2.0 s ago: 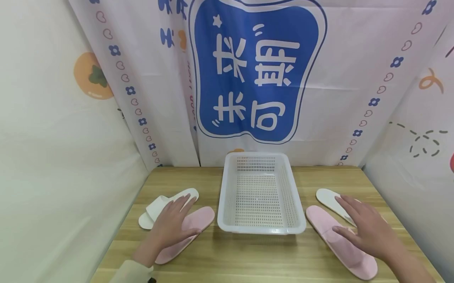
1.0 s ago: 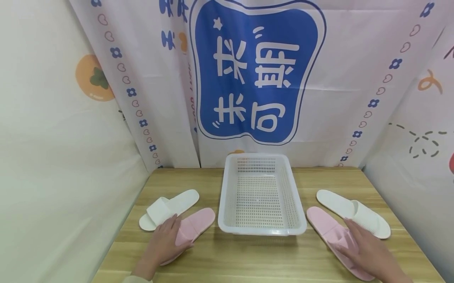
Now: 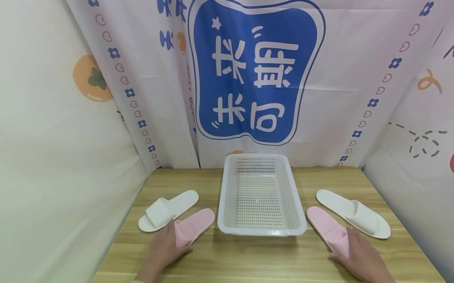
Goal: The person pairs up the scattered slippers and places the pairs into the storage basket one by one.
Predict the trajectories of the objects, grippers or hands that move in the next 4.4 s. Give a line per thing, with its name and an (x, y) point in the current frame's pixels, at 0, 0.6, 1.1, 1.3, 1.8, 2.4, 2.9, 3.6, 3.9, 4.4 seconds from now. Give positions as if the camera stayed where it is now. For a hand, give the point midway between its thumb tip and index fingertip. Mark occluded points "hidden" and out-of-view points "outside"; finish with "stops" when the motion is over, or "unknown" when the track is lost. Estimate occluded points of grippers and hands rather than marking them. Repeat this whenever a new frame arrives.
pink slipper: (185, 235) (185, 235) (185, 235) (185, 235) (182, 230) (179, 219) (181, 211) (188, 203) (192, 202) (199, 201)
pink slipper: (338, 240) (339, 239) (340, 239) (340, 239) (343, 233) (345, 223) (348, 217) (343, 208) (341, 206) (339, 204)
left hand: (178, 232) (178, 234) (178, 235) (177, 234) (174, 228) (170, 219) (171, 211) (178, 203) (183, 203) (189, 202)
right hand: (331, 240) (332, 245) (333, 244) (333, 243) (334, 239) (341, 231) (346, 224) (343, 215) (340, 212) (336, 210)

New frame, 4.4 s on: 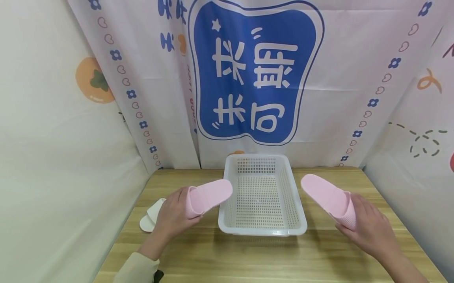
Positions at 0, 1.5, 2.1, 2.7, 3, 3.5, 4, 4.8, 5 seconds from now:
pink slipper: (199, 200) (212, 199) (216, 199) (220, 197) (221, 196) (224, 195) (227, 193) (232, 191) (233, 191)
pink slipper: (338, 204) (324, 199) (319, 198) (312, 196) (308, 195) (304, 195) (302, 194) (295, 194) (293, 195)
left hand: (189, 202) (203, 200) (207, 199) (209, 198) (211, 197) (215, 195) (217, 194) (222, 191) (223, 191)
right hand: (336, 210) (324, 204) (318, 202) (309, 201) (306, 200) (301, 199) (298, 199) (295, 199) (291, 199)

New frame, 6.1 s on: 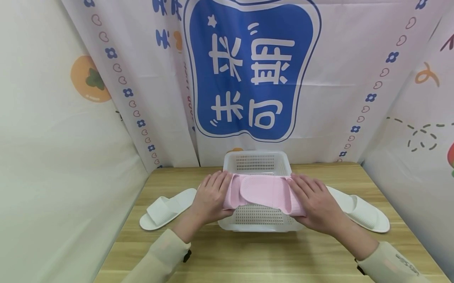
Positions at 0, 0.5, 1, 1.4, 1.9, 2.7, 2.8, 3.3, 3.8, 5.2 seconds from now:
pink slipper: (234, 191) (235, 192) (238, 193) (240, 193) (243, 194) (247, 196) (247, 196) (248, 196) (249, 198) (251, 200)
pink slipper: (284, 194) (283, 195) (281, 196) (277, 196) (275, 196) (272, 198) (271, 198) (271, 199) (269, 201) (268, 202)
left hand: (227, 191) (230, 192) (234, 192) (236, 193) (239, 194) (242, 196) (242, 196) (243, 197) stops
right hand: (281, 196) (281, 198) (279, 199) (276, 200) (274, 201) (269, 201) (269, 201) (269, 202) (266, 203) (263, 205)

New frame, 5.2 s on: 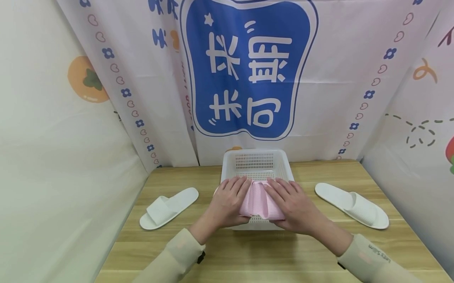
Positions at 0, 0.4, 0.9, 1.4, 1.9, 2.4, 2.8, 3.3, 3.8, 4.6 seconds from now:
pink slipper: (250, 198) (250, 198) (249, 200) (249, 201) (249, 201) (249, 202) (249, 201) (250, 201) (252, 197) (264, 188)
pink slipper: (267, 200) (266, 200) (265, 203) (265, 204) (265, 204) (265, 205) (265, 204) (266, 205) (268, 203) (277, 194)
left hand: (244, 198) (244, 199) (243, 200) (243, 201) (244, 201) (244, 201) (244, 200) (244, 200) (241, 199) (223, 198)
right hand: (261, 204) (262, 206) (263, 214) (263, 216) (263, 215) (263, 216) (263, 215) (263, 214) (265, 212) (278, 202)

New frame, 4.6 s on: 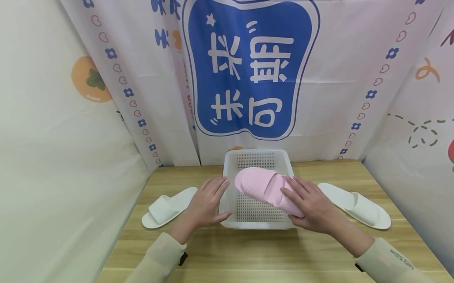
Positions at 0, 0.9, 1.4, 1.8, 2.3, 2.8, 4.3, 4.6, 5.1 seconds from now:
pink slipper: (265, 187) (265, 184) (265, 176) (266, 170) (266, 169) (267, 169) (271, 173) (271, 175) (270, 178)
pink slipper: (279, 193) (277, 189) (277, 185) (276, 181) (274, 181) (271, 181) (269, 184) (269, 186) (269, 188)
left hand: (224, 197) (219, 203) stops
right hand: (280, 202) (278, 197) (276, 192) (273, 186) (267, 183) (264, 180) (260, 182) (259, 182) (258, 185)

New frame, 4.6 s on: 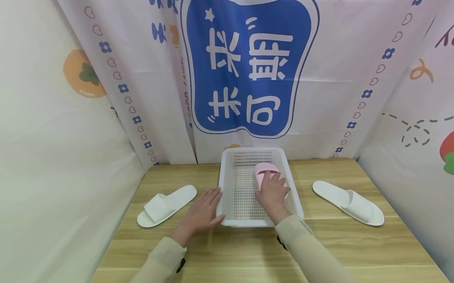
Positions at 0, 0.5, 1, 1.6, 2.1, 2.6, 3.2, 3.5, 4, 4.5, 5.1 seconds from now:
pink slipper: (267, 184) (266, 186) (268, 189) (269, 191) (270, 192) (269, 192) (269, 192) (269, 193) (268, 197) stops
right hand: (257, 181) (256, 183) (255, 185) (256, 188) (257, 188) (258, 189) (257, 190) (255, 190) (256, 189) (253, 184) (254, 175)

